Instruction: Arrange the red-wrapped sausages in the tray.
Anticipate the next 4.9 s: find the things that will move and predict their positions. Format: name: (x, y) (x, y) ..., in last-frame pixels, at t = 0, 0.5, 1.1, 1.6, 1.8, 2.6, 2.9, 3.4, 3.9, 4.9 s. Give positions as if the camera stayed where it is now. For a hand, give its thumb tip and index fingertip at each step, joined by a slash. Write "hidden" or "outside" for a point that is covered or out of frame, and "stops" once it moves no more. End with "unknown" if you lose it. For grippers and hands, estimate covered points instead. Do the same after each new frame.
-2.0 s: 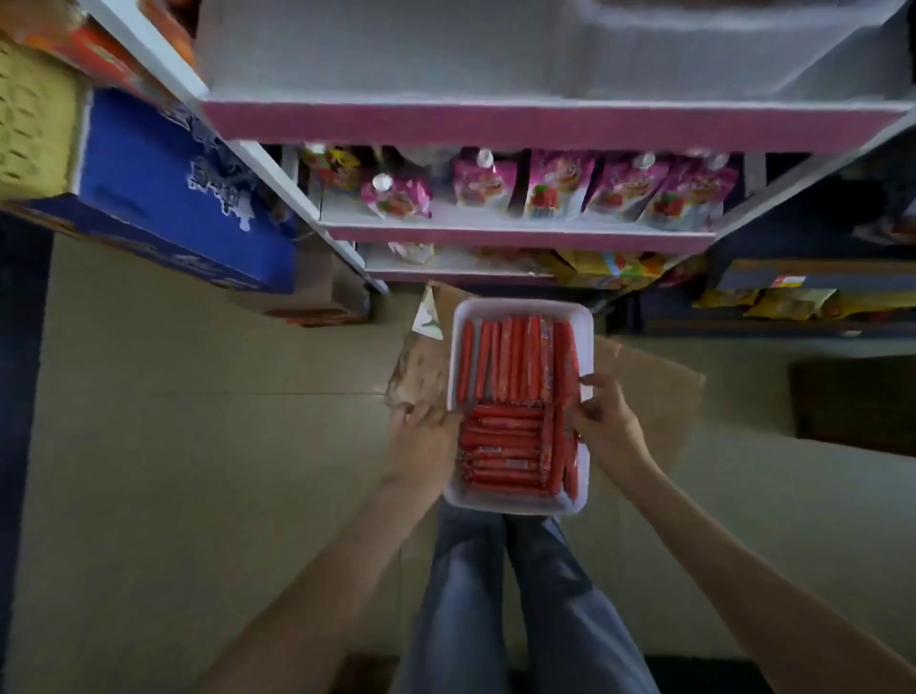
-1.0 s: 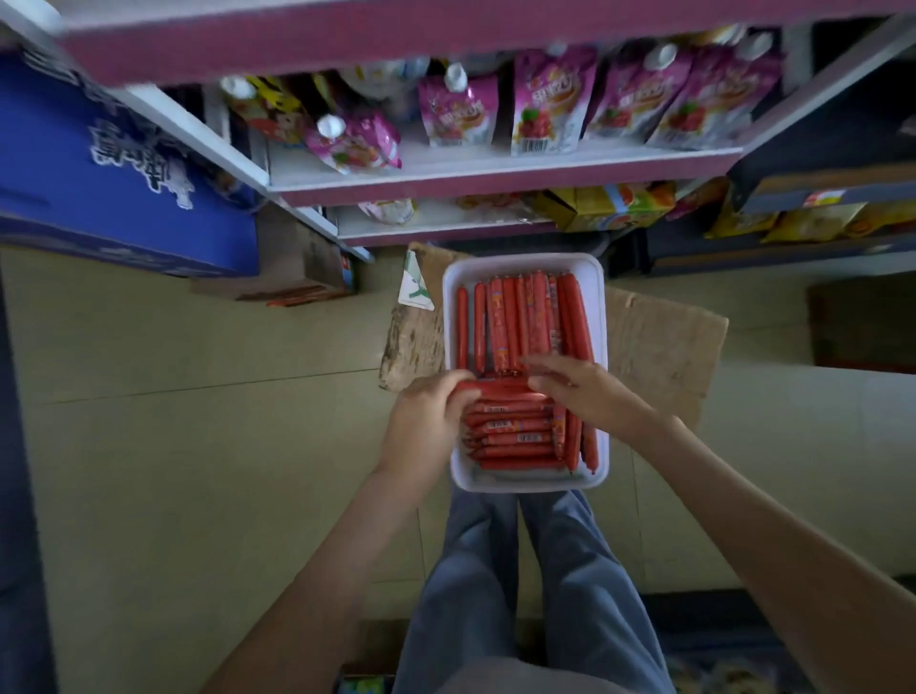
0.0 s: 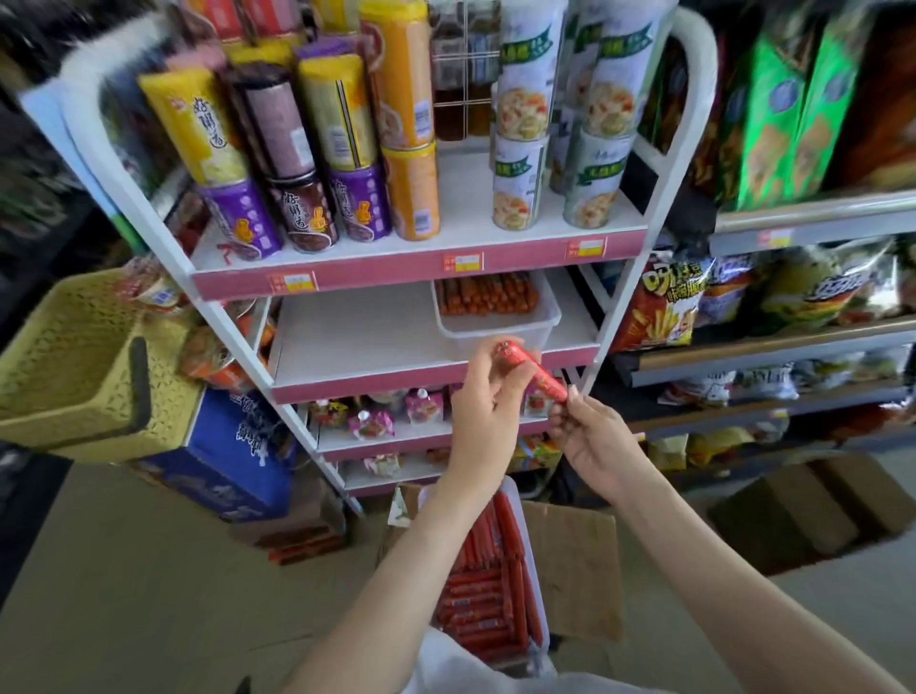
red-wrapped sausage: (537, 372) (489, 382) (508, 407) (487, 405) (487, 422) (483, 507) (483, 515) hidden hidden hidden
red-wrapped sausage: hidden hidden hidden hidden hidden (468, 571) (468, 571) (466, 568) (470, 452) (505, 360)
left hand: (528, 361)/(526, 343) (501, 372)/(479, 335) (531, 408)/(517, 380) (493, 392)/(487, 356) (496, 448)/(494, 403) (431, 593)/(435, 583) (447, 608)/(443, 584) (460, 585)/(452, 575) (431, 465)/(436, 462) (496, 384)/(491, 369)
right hand: (568, 390)/(554, 397) (506, 421)/(500, 396) (498, 445)/(491, 411) (488, 414)/(479, 395) (490, 411)/(484, 390) (478, 513)/(475, 491) (464, 532)/(468, 498) (467, 540)/(462, 519) (508, 427)/(505, 432) (532, 341)/(537, 323)

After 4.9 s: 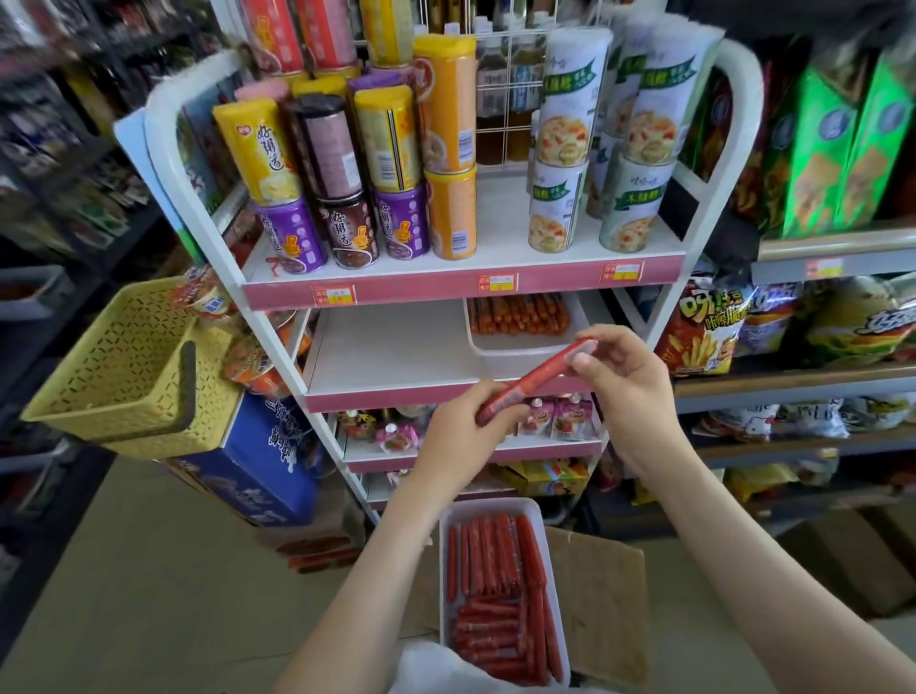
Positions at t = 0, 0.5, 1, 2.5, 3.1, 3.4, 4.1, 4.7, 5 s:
red-wrapped sausage: hidden hidden hidden (486, 548) (505, 365) (501, 287) (512, 292) (536, 329) (545, 331)
left hand: (528, 403)/(522, 388) (540, 379)/(533, 358) (538, 386)/(523, 362) (472, 540)/(471, 541) (478, 361)/(489, 358) (503, 293)/(506, 282) (449, 294)/(460, 278) (551, 329)/(538, 305) (540, 376)/(523, 320)
right hand: (566, 361)/(571, 344) (540, 395)/(547, 365) (523, 401)/(517, 370) (518, 550)/(501, 539) (566, 354)/(548, 361) (514, 300)/(511, 268) (567, 305)/(565, 284) (523, 342)/(514, 329) (549, 326)/(533, 317)

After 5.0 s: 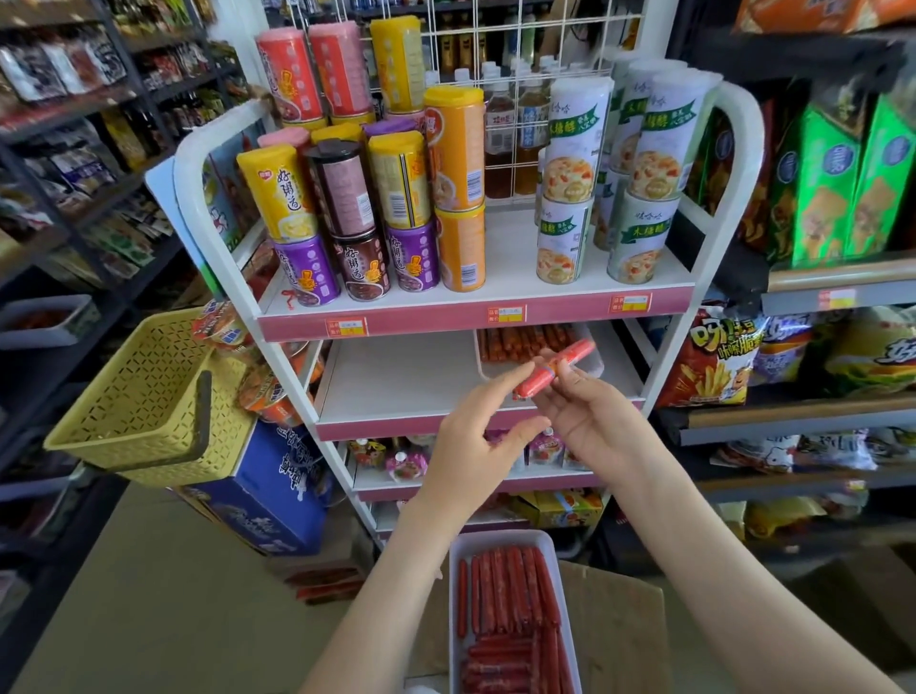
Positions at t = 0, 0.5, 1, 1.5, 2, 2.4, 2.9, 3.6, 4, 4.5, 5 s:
red-wrapped sausage: (554, 368) (516, 417) (550, 573) (524, 572) hidden hidden hidden hidden hidden hidden hidden
red-wrapped sausage: hidden hidden hidden (499, 647) (489, 571) (492, 440) (509, 373) (507, 372) (517, 366) (520, 399) (550, 526)
left hand: (549, 413)/(532, 358) (527, 418)/(519, 400) (467, 595)/(468, 600) outside/(486, 693) (455, 559)/(460, 560) (465, 431)/(475, 425) (521, 379)/(514, 367) (514, 371)/(511, 362) (524, 379)/(503, 333) (511, 418)/(506, 393) (470, 553)/(465, 548)
right hand: (558, 362)/(541, 353) (527, 406)/(514, 406) (545, 574)/(547, 559) (511, 592)/(521, 558) (526, 573)/(515, 560) (547, 441)/(544, 446) (522, 357)/(520, 349) (519, 393)/(519, 372) (521, 400)/(507, 384) (523, 395)/(512, 395) (537, 527)/(552, 514)

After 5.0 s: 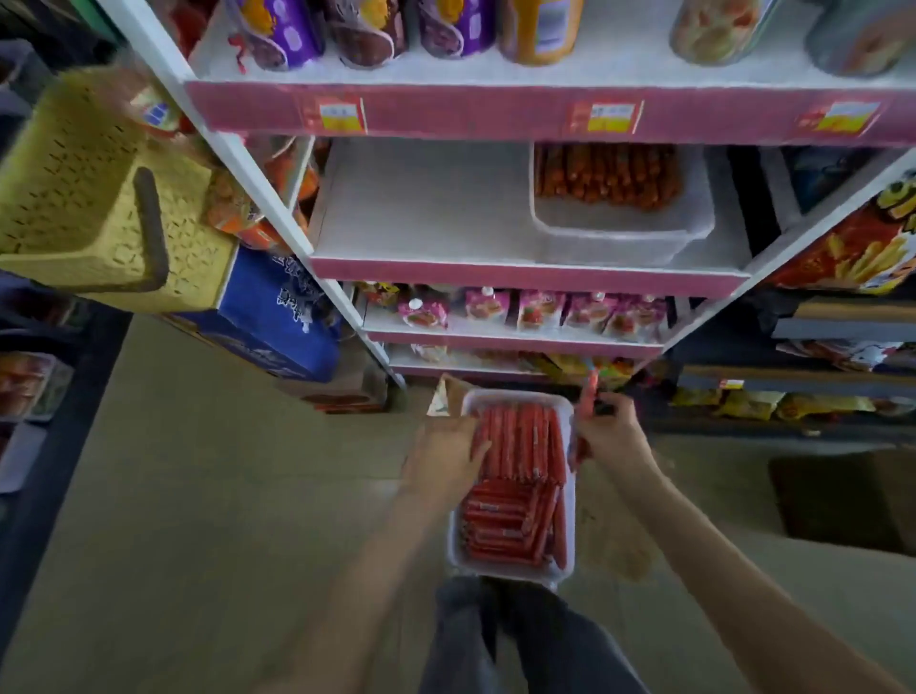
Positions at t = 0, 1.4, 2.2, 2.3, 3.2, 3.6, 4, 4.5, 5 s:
red-wrapped sausage: hidden (493, 491) (591, 232) (625, 203) (689, 281) (657, 325) (611, 320) (553, 377) (549, 435)
left hand: (487, 436)/(481, 426) (464, 484)/(465, 484) (599, 244)/(594, 198) (620, 223)/(606, 180) (726, 291)/(702, 253) (682, 280)/(694, 254) (631, 346)/(623, 279) (541, 391)/(532, 352) (485, 543)/(485, 523)
right hand: (570, 419)/(590, 404) (521, 498)/(513, 487) (579, 260)/(585, 200) (606, 224)/(612, 184) (639, 294)/(647, 266) (597, 332)/(590, 305) (627, 285)/(598, 278) (564, 357)/(557, 362) (534, 437)/(546, 430)

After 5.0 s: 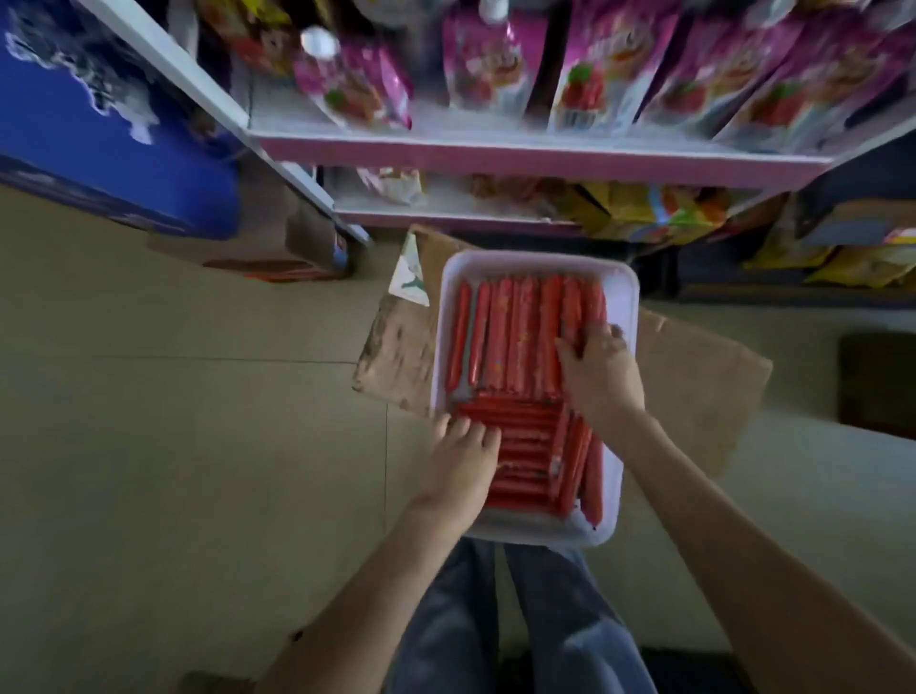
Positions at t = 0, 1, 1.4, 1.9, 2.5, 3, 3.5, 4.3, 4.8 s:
red-wrapped sausage: hidden hidden (518, 435) hidden hidden hidden hidden hidden (469, 367)
left hand: (481, 485)/(480, 457) (478, 458)/(484, 440) (515, 428)/(505, 422) unknown
right hand: (567, 332)/(586, 319) (533, 434)/(527, 383) (568, 429)/(548, 418) unknown

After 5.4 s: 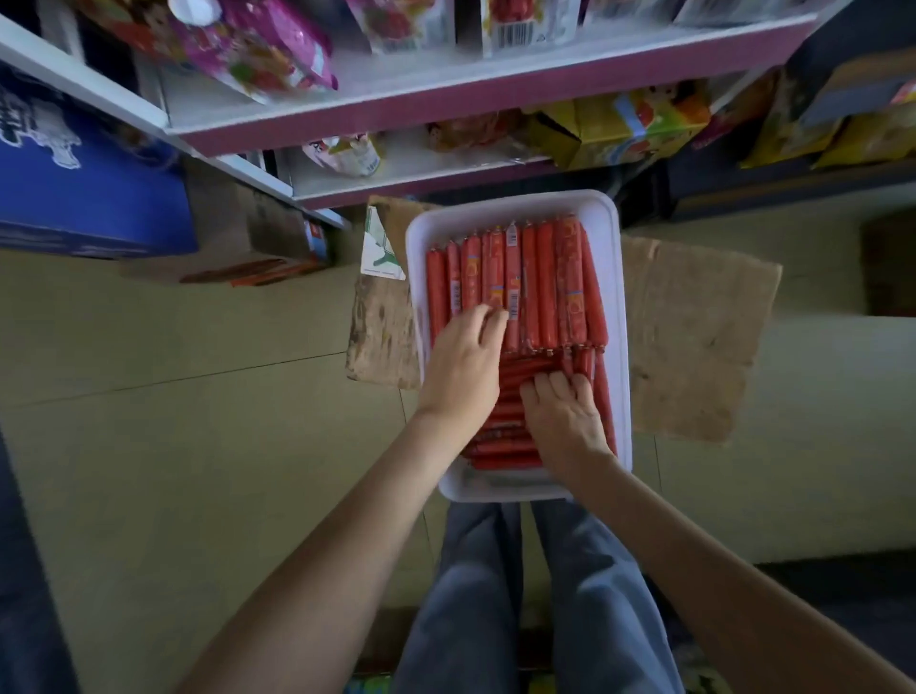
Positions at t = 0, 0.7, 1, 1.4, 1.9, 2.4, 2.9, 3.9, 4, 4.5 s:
red-wrapped sausage: (518, 365) (535, 411) hidden hidden hidden hidden hidden outside outside hidden
left hand: (483, 348)/(494, 312) (508, 436)/(510, 400) unknown
right hand: (546, 426)/(538, 403) (629, 412)/(601, 390) unknown

